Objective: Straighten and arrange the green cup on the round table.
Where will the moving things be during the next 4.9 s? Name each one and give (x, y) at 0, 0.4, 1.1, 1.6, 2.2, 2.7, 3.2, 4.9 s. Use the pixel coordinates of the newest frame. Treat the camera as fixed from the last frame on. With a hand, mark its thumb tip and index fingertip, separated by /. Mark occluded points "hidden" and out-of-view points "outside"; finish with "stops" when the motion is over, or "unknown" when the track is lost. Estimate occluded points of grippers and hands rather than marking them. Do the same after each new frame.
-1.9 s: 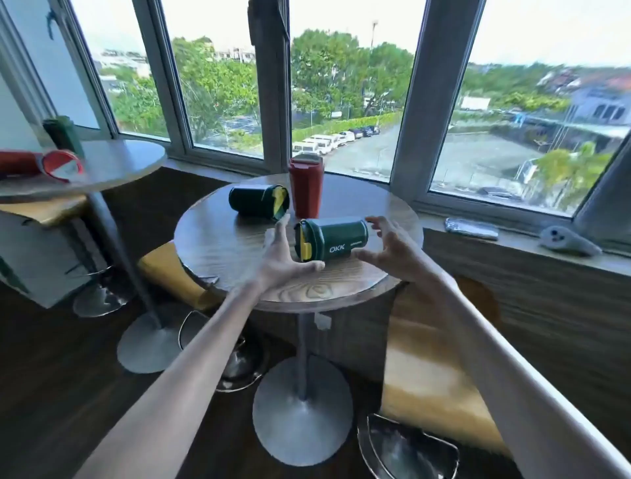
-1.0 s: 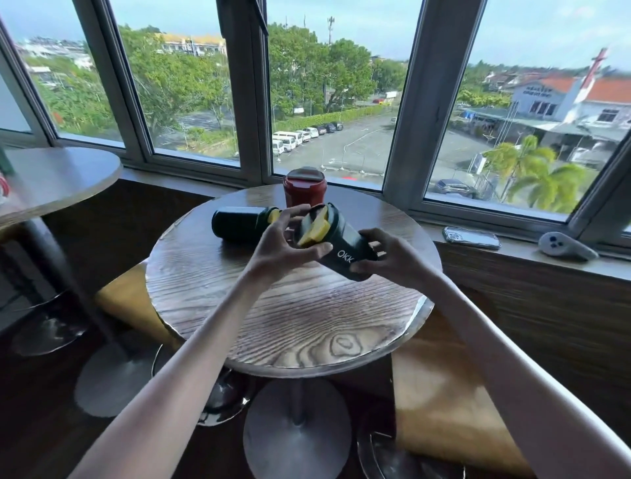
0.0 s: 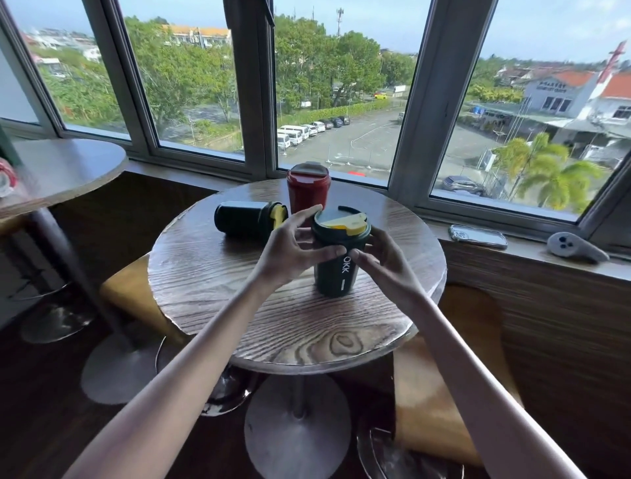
green cup with yellow lid flap: (339, 251) (340, 248) (340, 248) (340, 248) (340, 248) (340, 248) (340, 248) (324, 220)
green cup with yellow lid flap: (249, 220) (249, 220) (249, 220) (252, 218) (233, 194) (239, 204) (240, 212) (274, 218)
left hand: (345, 254)/(321, 207) (316, 264)/(302, 239) (207, 225)/(212, 204) (236, 226)/(249, 199) (219, 207)/(227, 186) (224, 200)/(229, 182) (225, 207)/(229, 189) (276, 218)/(273, 183)
right hand: (349, 251)/(355, 229) (368, 260)/(372, 243) (247, 235)/(267, 211) (255, 232)/(278, 201) (225, 186)/(267, 159) (229, 199)/(268, 175) (233, 207)/(265, 188) (303, 210)/(340, 171)

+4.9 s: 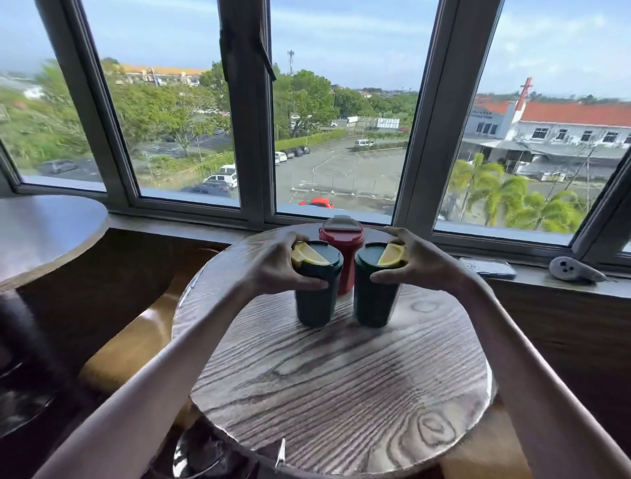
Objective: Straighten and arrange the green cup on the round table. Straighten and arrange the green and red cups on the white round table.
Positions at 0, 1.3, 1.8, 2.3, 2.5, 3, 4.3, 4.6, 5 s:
left hand: (326, 286)/(309, 244) (333, 280)/(305, 238) (337, 269)/(310, 224) (334, 267)/(316, 237) (335, 268)/(316, 235) (330, 263)/(308, 242) unknown
right hand: (367, 281)/(383, 228) (365, 277)/(380, 227) (357, 233)/(366, 195) (343, 240)/(326, 215) (345, 244)/(322, 220) (365, 249)/(366, 228) unknown

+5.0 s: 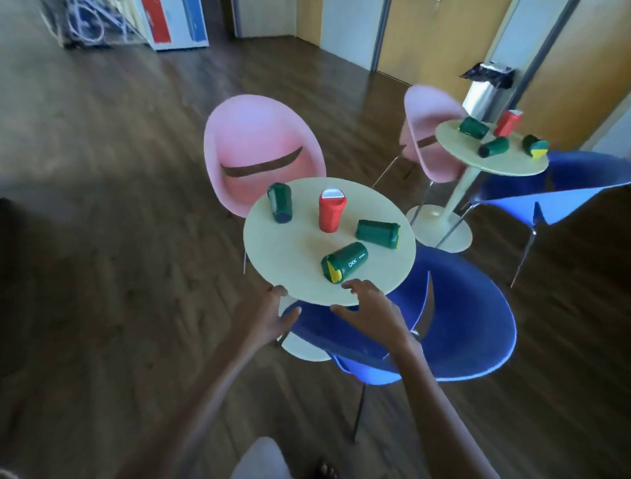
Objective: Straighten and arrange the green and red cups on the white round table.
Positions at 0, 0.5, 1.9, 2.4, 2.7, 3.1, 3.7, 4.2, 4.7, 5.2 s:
green cup with yellow lid flap: (280, 202) (280, 202) (285, 208) (290, 214) stops
green cup with yellow lid flap: (344, 263) (344, 263) (344, 263) (344, 263) (344, 263) (345, 261) (351, 246) stops
green cup with yellow lid flap: (378, 233) (378, 233) (378, 233) (378, 233) (378, 233) (378, 233) (378, 233) (378, 233) (379, 232) (393, 221)
left hand: (301, 307)/(288, 298) (266, 211)/(258, 210) (282, 207)/(275, 197) (283, 233)/(269, 220) (317, 262)/(314, 249) (332, 267)/(333, 252) (343, 235)/(342, 228) (347, 221)/(346, 219) (393, 222)/(397, 218) (398, 212)/(402, 203)
right hand: (332, 303)/(343, 282) (281, 209)/(287, 207) (291, 217)/(296, 201) (309, 232)/(317, 219) (345, 263)/(355, 257) (336, 274)/(352, 263) (361, 241)/(366, 241) (367, 240)/(367, 243) (389, 237)/(395, 250) (400, 221)/(410, 220)

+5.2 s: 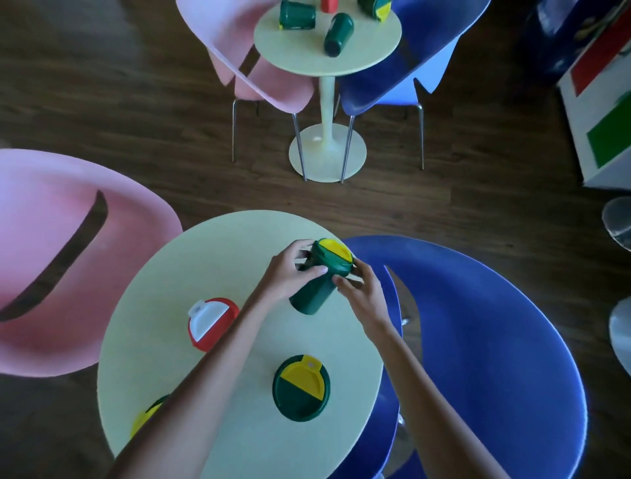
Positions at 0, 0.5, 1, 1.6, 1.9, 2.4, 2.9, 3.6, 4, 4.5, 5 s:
green cup with yellow lid flap: (150, 416) (150, 416) (150, 416) (150, 416) (150, 416) (150, 416) (150, 416) (198, 376) (212, 358) (214, 352) (212, 346)
green cup with yellow lid flap: (302, 387) (302, 387) (302, 387) (302, 387) (302, 387) (302, 387) (302, 387) (260, 353) (251, 343) (253, 337) (251, 335)
green cup with yellow lid flap: (322, 275) (311, 285) (308, 290) (293, 294) (245, 290) (234, 289) (239, 284) stops
red cup with white lid flap: (213, 323) (213, 323) (213, 323) (218, 323) (188, 308) (194, 308) (180, 313) stops
left hand: (325, 268)/(316, 241) (313, 307)/(292, 270) (293, 314)/(268, 279) (222, 345)/(202, 296) (200, 327)/(174, 280) (207, 328)/(176, 276) (174, 442)/(149, 372) (203, 405)/(176, 353) (212, 394)/(184, 339) (210, 396)/(177, 343) (208, 382)/(175, 350)
right hand: (334, 277)/(344, 261) (318, 306)/(328, 273) (315, 316)/(334, 268) (292, 321)/(286, 259) (236, 317)/(242, 256) (217, 320)/(235, 251) (265, 411)/(284, 339) (249, 392)/(258, 324) (242, 382)/(246, 308) (245, 378)/(253, 304) (234, 373)/(253, 313)

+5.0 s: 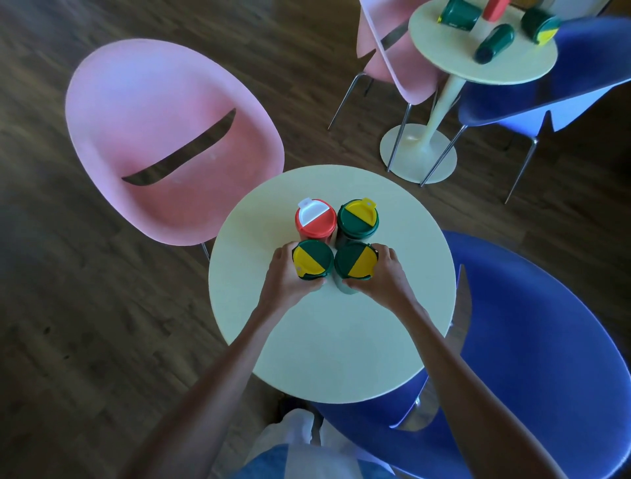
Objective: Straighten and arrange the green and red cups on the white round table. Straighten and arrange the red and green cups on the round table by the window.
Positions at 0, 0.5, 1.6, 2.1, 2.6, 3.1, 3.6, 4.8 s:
left hand: (325, 280)/(305, 247) (324, 279)/(304, 243) (319, 266)/(303, 239) (388, 318)/(377, 294) outside outside outside unknown
right hand: (345, 282)/(370, 246) (341, 277)/(371, 245) (355, 266)/(380, 243) (457, 355)/(472, 337) outside outside outside unknown

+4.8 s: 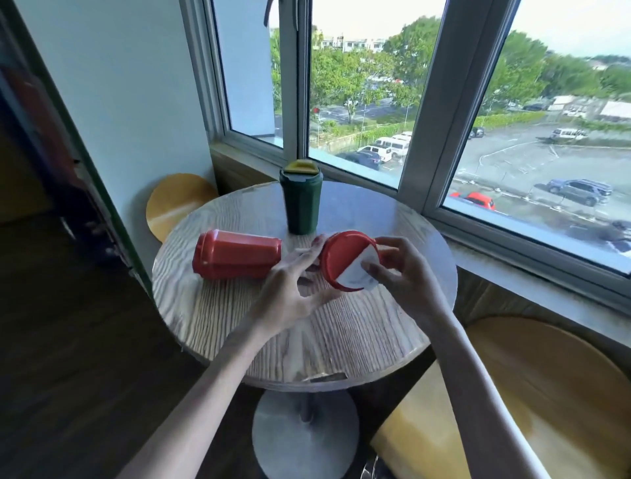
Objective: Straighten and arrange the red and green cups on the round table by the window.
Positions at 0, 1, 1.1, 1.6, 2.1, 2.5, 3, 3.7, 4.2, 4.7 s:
red cup with white lid flap: (348, 261) (354, 237) (354, 237) (350, 226) (350, 226) (350, 226) (350, 226) (350, 226) (349, 236) (321, 217)
red cup with white lid flap: (237, 256) (237, 256) (237, 256) (237, 256) (234, 251) (238, 210) (263, 223) (263, 227) (270, 231) (268, 219)
left hand: (341, 292)/(324, 235) (351, 227)/(335, 201) (351, 226)/(333, 202) (221, 249)/(207, 227) (218, 260)/(202, 233) (233, 210)/(201, 176) (258, 224)/(244, 190) (254, 210)/(248, 189) (295, 224)/(278, 191) (283, 216)/(281, 178)
right hand: (362, 265)/(371, 243) (357, 226)/(375, 208) (358, 220)/(386, 204) (249, 254)/(250, 212) (249, 266)/(244, 229) (246, 235)/(255, 192) (269, 243)/(281, 204) (295, 228)/(296, 197) (344, 236)/(355, 193) (312, 219)/(327, 178)

